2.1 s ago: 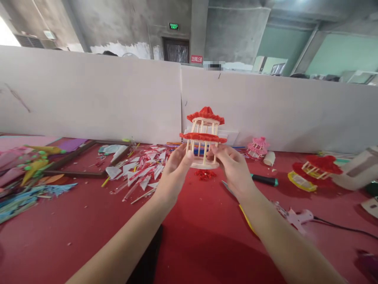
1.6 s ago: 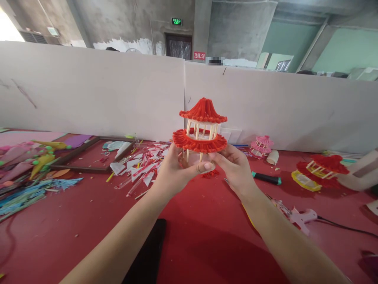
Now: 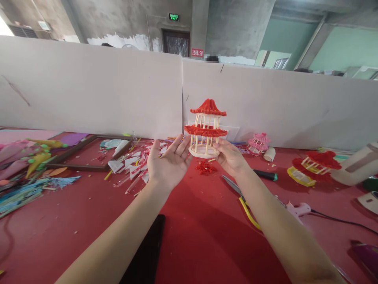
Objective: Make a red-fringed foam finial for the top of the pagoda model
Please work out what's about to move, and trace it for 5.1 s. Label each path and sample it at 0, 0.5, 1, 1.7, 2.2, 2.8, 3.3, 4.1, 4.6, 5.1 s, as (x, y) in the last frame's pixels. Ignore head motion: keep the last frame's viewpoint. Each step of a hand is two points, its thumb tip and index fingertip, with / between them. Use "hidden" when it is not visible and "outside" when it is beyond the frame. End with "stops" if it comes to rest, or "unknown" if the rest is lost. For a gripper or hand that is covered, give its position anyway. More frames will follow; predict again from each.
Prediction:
red-roofed pagoda model with white base: (206, 130) (199, 191) (201, 209) (199, 210) (199, 210) (203, 215) stops
left hand: (162, 137)/(182, 136) (201, 183)/(192, 146) (216, 207)/(217, 192) (202, 199)/(204, 185) (203, 197)/(205, 191) (216, 217)/(204, 163) (206, 210)/(205, 175) (176, 171)/(178, 161) (139, 157)/(137, 152) (145, 148)/(144, 144)
right hand: (212, 143)/(210, 141) (208, 215)/(204, 179) (214, 229)/(206, 200) (206, 198)/(202, 190) (208, 194)/(204, 191) (206, 205)/(201, 191) (206, 204)/(201, 190) (210, 203)/(196, 199) (241, 201)/(235, 195) (248, 204)/(245, 204)

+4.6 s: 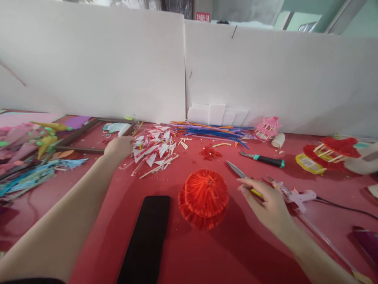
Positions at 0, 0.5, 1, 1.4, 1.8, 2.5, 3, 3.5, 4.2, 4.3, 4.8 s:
red-roofed pagoda model with white base: (204, 199) (204, 199) (204, 199) (204, 199) (204, 199) (206, 197) (194, 162) (189, 154) stops
small white foam piece: hidden hidden hidden (196, 160) (211, 160) (214, 175) (226, 172) (224, 179) (224, 197) (222, 195) (211, 181)
black and teal utility knife: (263, 159) (263, 159) (263, 159) (263, 159) (263, 159) (263, 159) (263, 159) (263, 159) (259, 156) (259, 155) (243, 190)
left hand: (140, 141)/(138, 136) (145, 132)/(144, 127) unknown
right hand: (243, 186)/(238, 180) (249, 189)/(247, 188) (255, 193)/(252, 191) (238, 177)/(238, 176) (223, 161)/(221, 150) (224, 179)/(221, 170) (233, 177)/(231, 169) (231, 181)/(228, 174) unknown

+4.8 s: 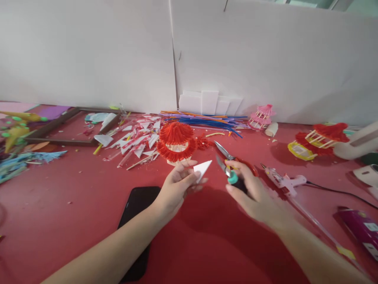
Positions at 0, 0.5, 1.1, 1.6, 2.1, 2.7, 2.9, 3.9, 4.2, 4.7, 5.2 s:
small white foam piece: (201, 170) (207, 174) (204, 175) (204, 175) (207, 180) (206, 182) (206, 182) (206, 185) (203, 183) (204, 182) (202, 177)
black and teal utility knife: (234, 178) (224, 182) (222, 184) (223, 184) (222, 188) (223, 189) (223, 189) (222, 186) (227, 182) (235, 172) (227, 180)
left hand: (200, 171)/(194, 165) (206, 180)/(202, 177) (203, 180)/(199, 177) (203, 180)/(199, 178) (207, 187)/(203, 182) (205, 185)/(203, 182) (206, 186)/(204, 182) (209, 189)/(206, 185) (207, 181)/(204, 182) (208, 182)/(205, 174) (206, 180)/(199, 173)
right hand: (232, 186)/(228, 168) (222, 194)/(214, 184) (222, 195)/(213, 185) (223, 195)/(214, 186) (222, 200)/(213, 191) (224, 201)/(215, 194) (224, 201)/(214, 193) (223, 199)/(215, 190) (228, 188)/(222, 178) (237, 178)/(236, 168) (226, 187)/(224, 171)

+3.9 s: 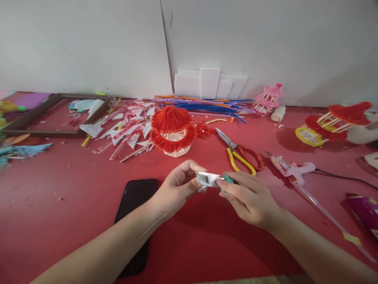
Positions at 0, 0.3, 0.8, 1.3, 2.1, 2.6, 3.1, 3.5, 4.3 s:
small white foam piece: (206, 178) (203, 176) (203, 174) (202, 169) (202, 171) (203, 173) (203, 170) (197, 164) (166, 107)
black and teal utility knife: (226, 181) (230, 175) (238, 162) (231, 173) (225, 178) (225, 180) (225, 180) (231, 173) (230, 171)
yellow-handled scissors: (235, 152) (235, 152) (235, 150) (238, 143) stops
left hand: (210, 184)/(206, 178) (208, 174)/(203, 174) (208, 174)/(205, 165) (206, 172)/(199, 165) (204, 172)/(199, 170) (207, 177)/(201, 172) (204, 176)/(202, 164) (200, 168)/(195, 159) (169, 108)/(168, 103)
right hand: (225, 191)/(216, 183) (230, 180)/(224, 169) (239, 168)/(238, 157) (228, 178)/(226, 161) (223, 189)/(213, 182) (223, 191)/(213, 187) (224, 189)/(214, 185) (231, 178)/(223, 169) (229, 174)/(223, 166)

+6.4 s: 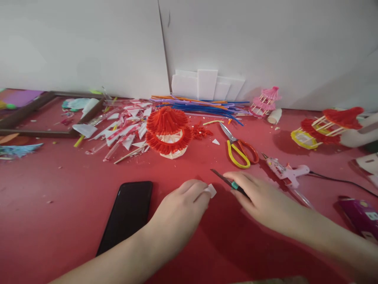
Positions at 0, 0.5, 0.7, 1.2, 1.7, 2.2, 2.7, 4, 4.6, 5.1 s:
black and teal utility knife: (234, 185) hidden hidden hidden (215, 187) stops
left hand: (205, 203)/(211, 196) (210, 217)/(213, 195) (210, 217)/(213, 191) (210, 218)/(213, 195) (211, 218)/(213, 194) (212, 216)/(214, 196) (212, 217)/(214, 196) (212, 226)/(211, 195) stops
right hand: (236, 190)/(223, 178) (238, 194)/(216, 186) (238, 191)/(216, 187) (237, 192)/(219, 192) (239, 197)/(219, 193) (236, 204)/(216, 188) (238, 209)/(219, 190) (236, 208)/(218, 190) (235, 209)/(217, 190) (233, 211)/(218, 191)

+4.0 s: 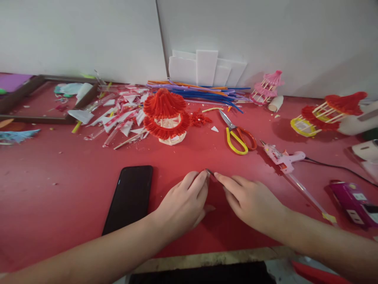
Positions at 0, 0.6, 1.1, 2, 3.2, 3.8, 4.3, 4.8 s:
left hand: (208, 205)/(208, 179) (209, 205)/(209, 179) (209, 206)/(209, 181) (210, 205)/(209, 179) (209, 211)/(207, 184) (209, 208)/(209, 186) stops
right hand: (231, 190)/(215, 174) (230, 190)/(214, 174) (229, 192)/(214, 176) (234, 202)/(219, 185) (228, 194)/(214, 178) (232, 198)/(214, 180) (230, 198)/(213, 179) (236, 204)/(216, 183)

